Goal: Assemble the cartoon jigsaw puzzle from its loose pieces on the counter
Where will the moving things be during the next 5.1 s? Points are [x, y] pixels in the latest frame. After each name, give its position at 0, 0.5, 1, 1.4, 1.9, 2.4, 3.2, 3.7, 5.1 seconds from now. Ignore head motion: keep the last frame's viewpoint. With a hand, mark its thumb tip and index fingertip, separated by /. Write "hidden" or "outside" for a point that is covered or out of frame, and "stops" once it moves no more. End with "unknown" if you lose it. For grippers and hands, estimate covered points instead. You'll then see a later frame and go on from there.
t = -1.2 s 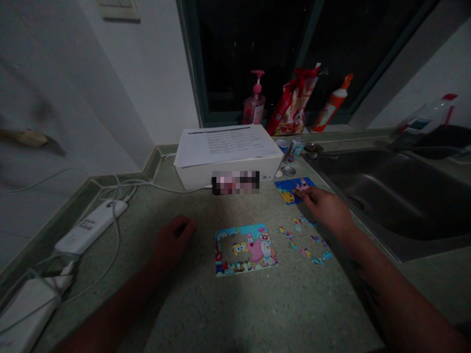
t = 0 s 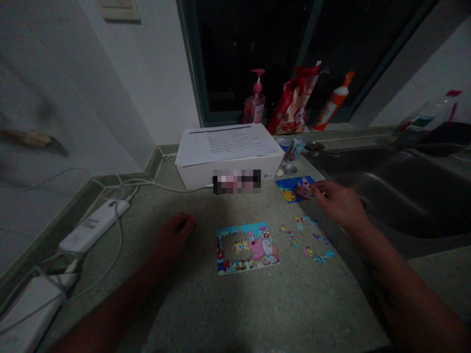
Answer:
left hand: [196, 218]/[194, 228] [204, 196]/[204, 206] [206, 201]/[204, 211] [206, 203]/[203, 213] [207, 204]/[204, 213] stops
right hand: [310, 187]/[309, 189] [318, 184]/[315, 184] [322, 186]/[319, 186] [319, 188]/[317, 188] [316, 188]/[314, 189] [308, 191]/[305, 191] [305, 196]/[301, 198] [300, 220]/[299, 220] [295, 217]/[291, 220]

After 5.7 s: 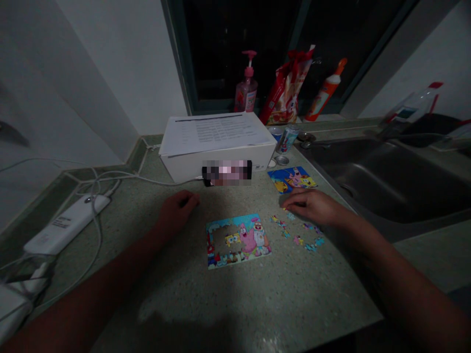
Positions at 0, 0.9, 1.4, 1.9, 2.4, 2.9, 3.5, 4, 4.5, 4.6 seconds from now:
right hand: [285, 208]/[282, 212] [287, 205]/[280, 206] [294, 199]/[288, 199] [296, 198]/[294, 201] [298, 199]/[298, 204] [309, 202]/[306, 205] [311, 213]/[306, 211] stops

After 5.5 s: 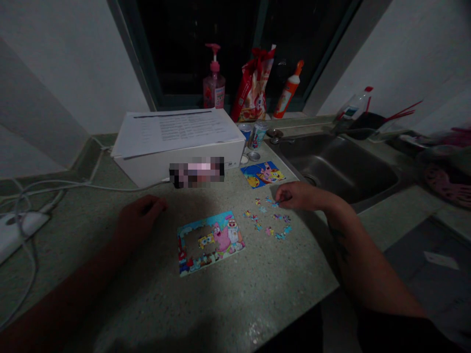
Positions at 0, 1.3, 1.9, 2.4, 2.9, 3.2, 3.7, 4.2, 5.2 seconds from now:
small purple cartoon jigsaw piece: [286, 218] [286, 218] [285, 220] [286, 220] [285, 218] [286, 215] [216, 220] [199, 234] [200, 234]
right hand: [281, 205]/[277, 204] [287, 221]/[290, 220] [291, 223]/[285, 222] [290, 223]/[288, 223] [286, 222]/[288, 220] [287, 217]/[289, 218] [217, 219]/[214, 220] [203, 229]/[199, 231] [204, 230]/[198, 233]

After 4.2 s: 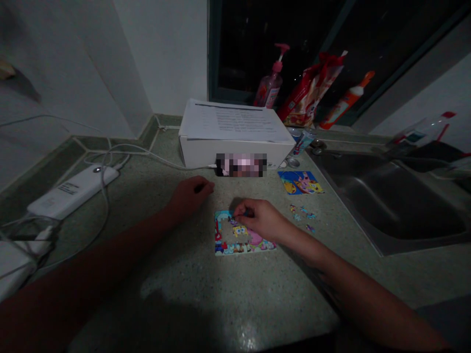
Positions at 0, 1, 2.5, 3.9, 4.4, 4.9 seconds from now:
left hand: [213, 184]/[209, 194] [213, 185]/[209, 194] [213, 185]/[208, 194] [222, 199]/[222, 202] [227, 217]/[231, 217] [228, 220]/[232, 219]

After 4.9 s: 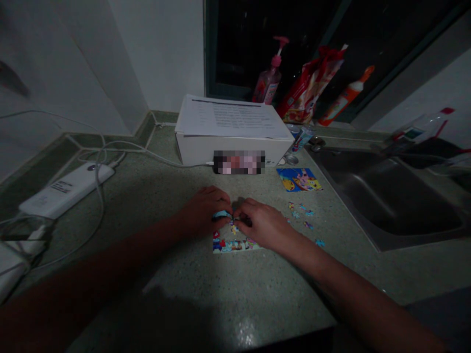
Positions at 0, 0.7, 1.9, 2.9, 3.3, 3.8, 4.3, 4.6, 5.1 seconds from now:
left hand: [227, 217]/[231, 217] [226, 217]/[230, 217] [225, 214]/[230, 213] [226, 215]/[230, 214] [225, 215]/[230, 214] [224, 214]/[230, 213] [218, 206]/[227, 208] [210, 196]/[217, 196] [202, 183]/[207, 184]
right hand: [238, 222]/[236, 220] [239, 221]/[234, 220] [240, 221]/[235, 219] [240, 221]/[236, 219] [240, 220]/[236, 219] [239, 219]/[236, 219] [241, 219]/[235, 221] [274, 191]/[266, 191] [304, 183]/[301, 183]

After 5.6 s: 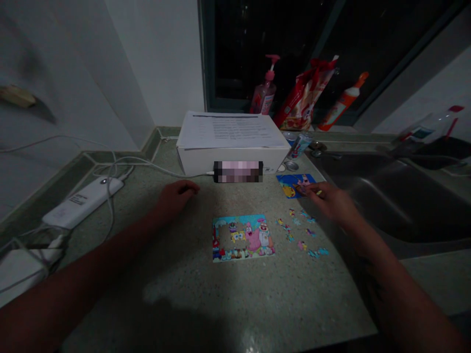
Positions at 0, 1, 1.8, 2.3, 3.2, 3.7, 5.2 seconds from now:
right hand: [304, 191]/[301, 191] [313, 189]/[310, 189] [315, 194]/[312, 196] [313, 195]/[310, 196] unknown

